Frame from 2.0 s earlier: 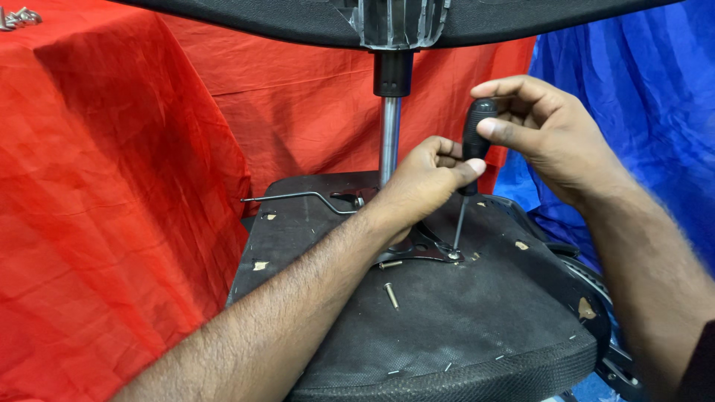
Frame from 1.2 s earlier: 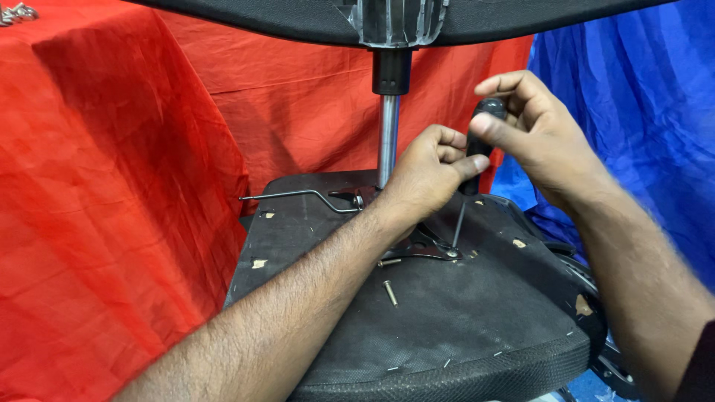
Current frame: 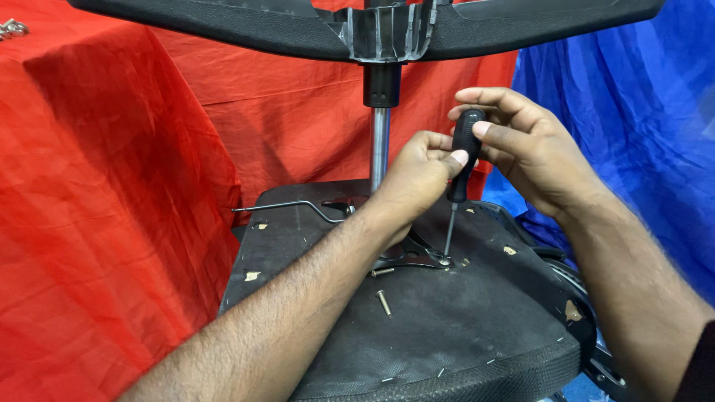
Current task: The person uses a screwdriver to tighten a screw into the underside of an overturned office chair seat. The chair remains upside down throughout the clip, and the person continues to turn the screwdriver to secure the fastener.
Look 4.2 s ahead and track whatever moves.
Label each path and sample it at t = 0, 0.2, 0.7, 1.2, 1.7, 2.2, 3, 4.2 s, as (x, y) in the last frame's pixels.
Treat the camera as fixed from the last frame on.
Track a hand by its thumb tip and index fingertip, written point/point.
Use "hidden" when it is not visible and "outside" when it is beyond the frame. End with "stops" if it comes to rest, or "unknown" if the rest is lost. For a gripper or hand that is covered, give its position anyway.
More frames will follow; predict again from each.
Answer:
left hand: (467, 151)/(458, 144) (472, 153)/(456, 147) (473, 153)/(456, 144) (471, 146)/(460, 143) (464, 150)/(456, 142) (471, 148)/(467, 147) (484, 153)/(450, 131) (488, 151)/(457, 129)
right hand: (478, 131)/(465, 101) (470, 134)/(463, 105) (469, 133)/(461, 104) (477, 130)/(464, 106) (485, 130)/(470, 107) (496, 125)/(478, 102) (477, 129)/(476, 104) (477, 124)/(478, 104)

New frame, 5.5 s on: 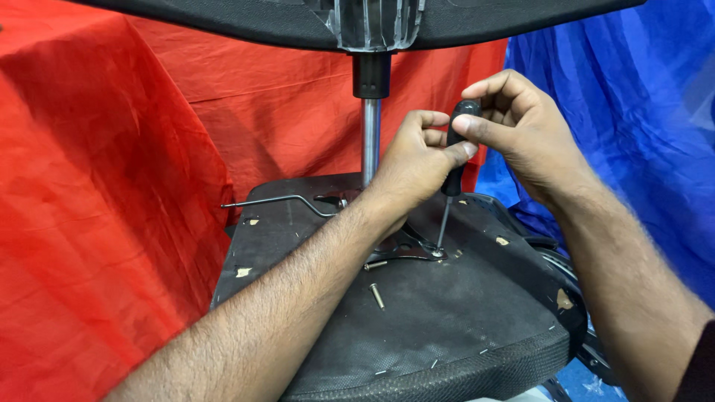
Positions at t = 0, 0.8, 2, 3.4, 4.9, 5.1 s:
left hand: (471, 145)/(448, 122) (456, 138)/(445, 119) (465, 139)/(452, 122) (481, 147)/(452, 120) (463, 138)/(444, 117) (478, 146)/(438, 115)
right hand: (461, 122)/(465, 95) (477, 113)/(460, 90) (491, 117)/(476, 91) (469, 117)/(473, 96) (474, 114)/(460, 88) (464, 118)/(469, 92)

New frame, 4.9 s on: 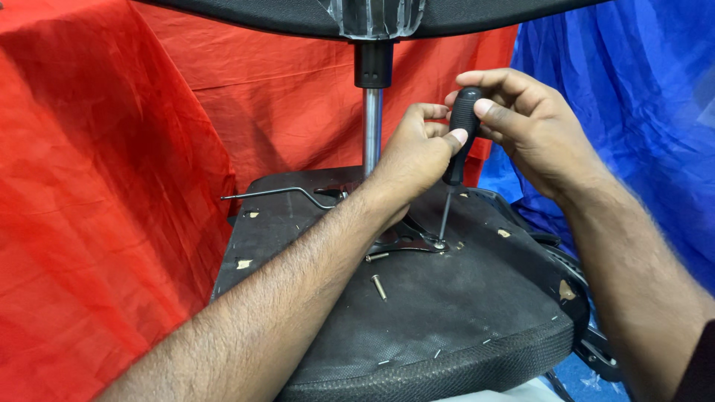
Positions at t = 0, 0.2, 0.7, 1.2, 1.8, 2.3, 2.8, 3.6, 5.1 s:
left hand: (465, 133)/(446, 112) (481, 141)/(440, 110) (459, 137)/(446, 117) (489, 145)/(444, 102) (470, 131)/(456, 111) (490, 140)/(450, 94) (487, 127)/(465, 109) (493, 138)/(460, 120) (484, 148)/(461, 138)
right hand: (477, 108)/(463, 82) (467, 113)/(472, 86) (480, 106)/(462, 79) (475, 112)/(477, 89) (507, 103)/(487, 73) (476, 112)/(489, 92) (490, 103)/(487, 79) (472, 105)/(480, 81) (472, 118)/(479, 94)

